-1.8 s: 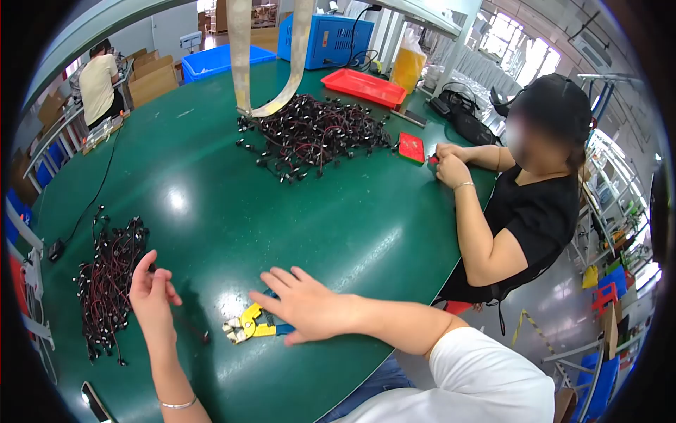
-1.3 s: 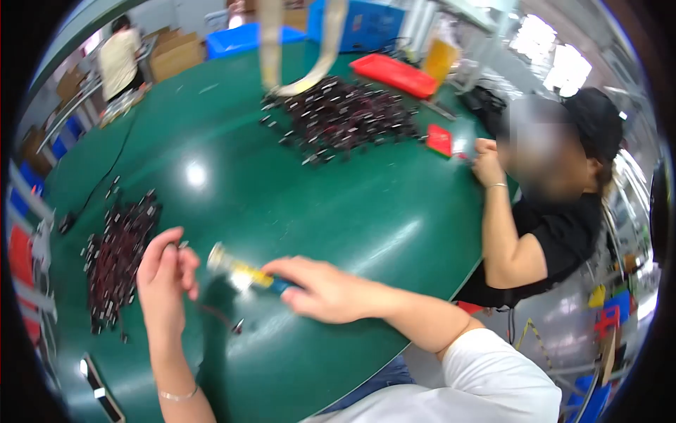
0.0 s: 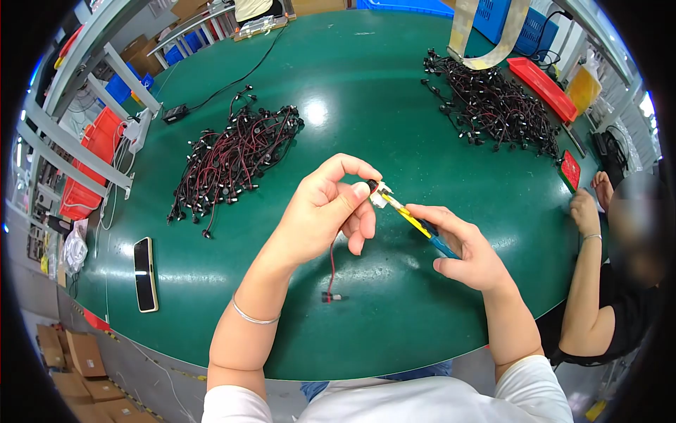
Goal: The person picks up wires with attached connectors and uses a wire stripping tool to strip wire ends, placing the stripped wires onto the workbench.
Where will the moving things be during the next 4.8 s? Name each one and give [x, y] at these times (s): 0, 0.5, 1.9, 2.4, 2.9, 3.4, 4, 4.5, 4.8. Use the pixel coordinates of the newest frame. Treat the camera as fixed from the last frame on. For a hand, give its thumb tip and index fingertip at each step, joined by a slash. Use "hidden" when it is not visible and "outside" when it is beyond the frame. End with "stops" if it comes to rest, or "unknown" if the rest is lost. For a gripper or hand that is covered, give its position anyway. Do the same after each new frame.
red-black wire with connectors: [333, 249] [338, 258] [363, 121] [396, 151] [408, 156] [410, 161] [411, 156] [403, 169] [403, 169]
left hand: [365, 184]/[374, 180] [365, 190]/[374, 184] [349, 165]/[351, 160] [370, 181]/[374, 171] [369, 183]/[377, 171] [366, 195]/[374, 185] [362, 202]/[369, 193] [358, 208]/[360, 204] [359, 205]/[362, 196]
right hand: [443, 268]/[411, 208] [443, 262]/[414, 208] [437, 257]/[418, 207] [440, 257]/[418, 209] [442, 260]/[417, 209] [449, 257]/[422, 210] [447, 261]/[422, 210] [444, 262]/[417, 219] [446, 263]/[417, 222]

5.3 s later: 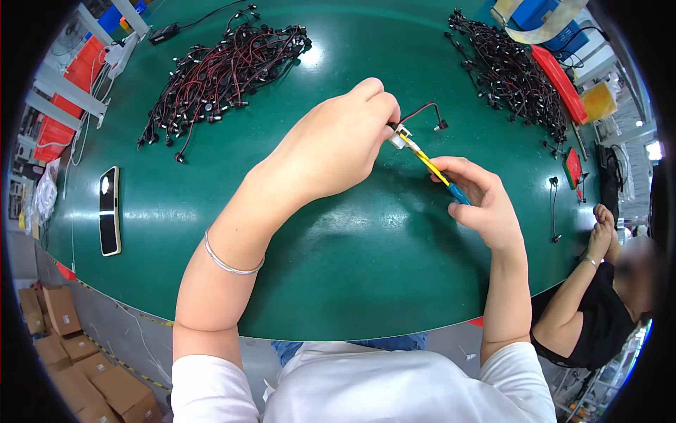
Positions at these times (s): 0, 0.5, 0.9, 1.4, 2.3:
yellow and blue wire stripping pliers: [430, 166] [418, 176] stops
red-black wire with connectors: [420, 109] [354, 90] [340, 82] stops
left hand: [380, 129]/[386, 119] [313, 82]/[317, 64] [407, 331]/[434, 279] [409, 401]/[457, 374] [367, 395]/[400, 374]
right hand: [456, 215]/[434, 165] [454, 192]/[454, 153] [554, 300]/[585, 202] unknown

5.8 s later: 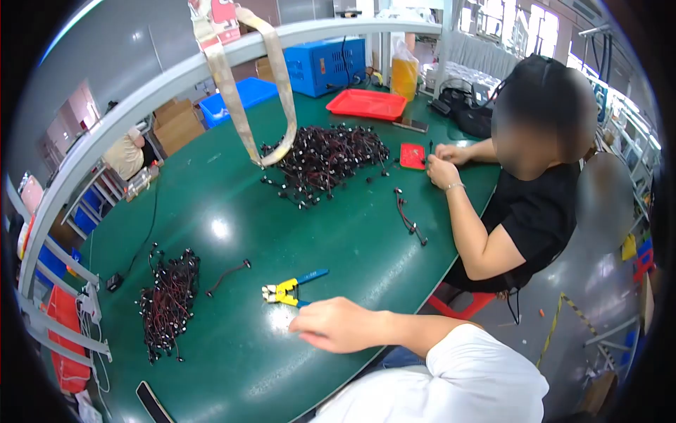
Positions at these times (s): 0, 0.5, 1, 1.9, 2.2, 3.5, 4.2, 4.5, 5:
yellow and blue wire stripping pliers: [288, 292] [288, 292] [288, 292] [288, 292] [288, 292] [271, 297] [333, 206] [279, 267] [273, 302]
red-black wire with connectors: [400, 210] [400, 210] [400, 210] [346, 255] [334, 263] [334, 263] [293, 290] [227, 303] [234, 317]
red-black wire with connectors: [412, 225] [412, 225] [412, 225] [354, 263] [315, 296] stops

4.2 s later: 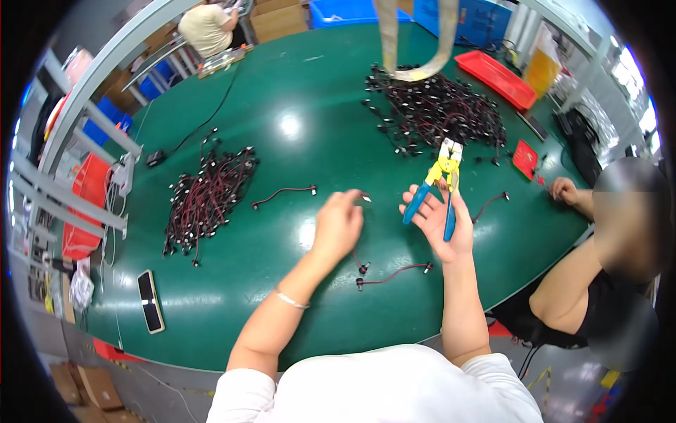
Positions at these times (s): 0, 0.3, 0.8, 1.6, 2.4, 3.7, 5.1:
yellow and blue wire stripping pliers: [443, 178] [351, 215] [326, 251] [326, 259] [329, 259] [371, 202] [335, 259]
red-black wire with connectors: [354, 245] [276, 234] [280, 255] [294, 287] [306, 287] [338, 211] [320, 218]
left hand: [357, 212]/[358, 198] [275, 242]/[267, 219] [277, 251]/[266, 229] [274, 250]/[280, 241] [279, 253]/[286, 243] [301, 254]/[312, 246] [277, 250]/[278, 241]
right hand: [456, 191]/[431, 176] [353, 249]/[348, 218] [332, 273]/[317, 239] [338, 282]/[313, 249] [354, 291]/[316, 254] [375, 236]/[366, 195] [354, 287]/[324, 253]

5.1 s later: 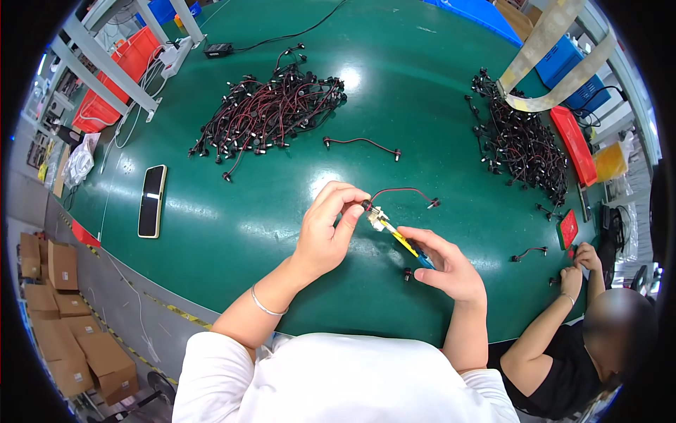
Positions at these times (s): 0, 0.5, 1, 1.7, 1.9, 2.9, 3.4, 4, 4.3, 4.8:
yellow and blue wire stripping pliers: [402, 240] [405, 242] [403, 242] [470, 197] [453, 200] [408, 239] [403, 243] [404, 253] [399, 251] [376, 264]
red-black wire with connectors: [400, 189] [393, 201] [392, 193] [335, 134] stops
red-black wire with connectors: [412, 275] [412, 275] [412, 275] [442, 276] [426, 232] [364, 188] [387, 193] [396, 205] [393, 200] [334, 228]
left hand: [361, 207]/[364, 197] [367, 215]/[372, 206] [357, 202]/[363, 193] [401, 279]/[412, 270] [390, 246]/[397, 235] [364, 219]/[368, 203] [363, 221]/[371, 208] [367, 236]/[373, 221] [366, 231]/[376, 210] [314, 173]/[318, 154]
right hand: [417, 278]/[402, 230] [418, 280]/[403, 229] [417, 276]/[409, 227] [472, 219]/[468, 194] [455, 241]/[456, 201] [422, 276]/[412, 233] [417, 281]/[405, 235] [419, 287]/[399, 241] [414, 287]/[396, 244] [403, 292]/[383, 258]

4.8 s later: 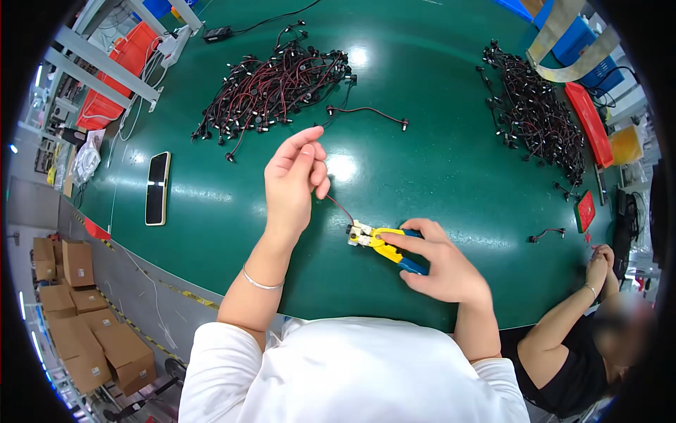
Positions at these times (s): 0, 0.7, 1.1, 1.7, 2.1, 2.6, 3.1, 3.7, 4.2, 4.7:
yellow and blue wire stripping pliers: [386, 243] [403, 213] [400, 213] [403, 218] [407, 217] [463, 179] [458, 180] [463, 180] stops
red-black wire with connectors: [337, 204] [354, 242] [343, 235] [345, 234] [371, 236] [426, 162] [399, 156] stops
left hand: [315, 147]/[319, 127] [353, 174]/[368, 172] [364, 177]/[373, 170] [369, 181]/[380, 180] [370, 186]/[373, 172] [376, 194]/[379, 187] [350, 176]/[355, 161] [352, 175]/[360, 158] [341, 163]/[361, 157] [338, 161]/[361, 155]
right hand: [415, 273]/[393, 236] [415, 256]/[403, 206] [414, 253]/[404, 206] [418, 260]/[404, 210] [417, 256]/[411, 207] [457, 214]/[467, 170] [448, 221]/[460, 174] [455, 220]/[464, 172] [458, 215]/[467, 170] [460, 213]/[469, 170]

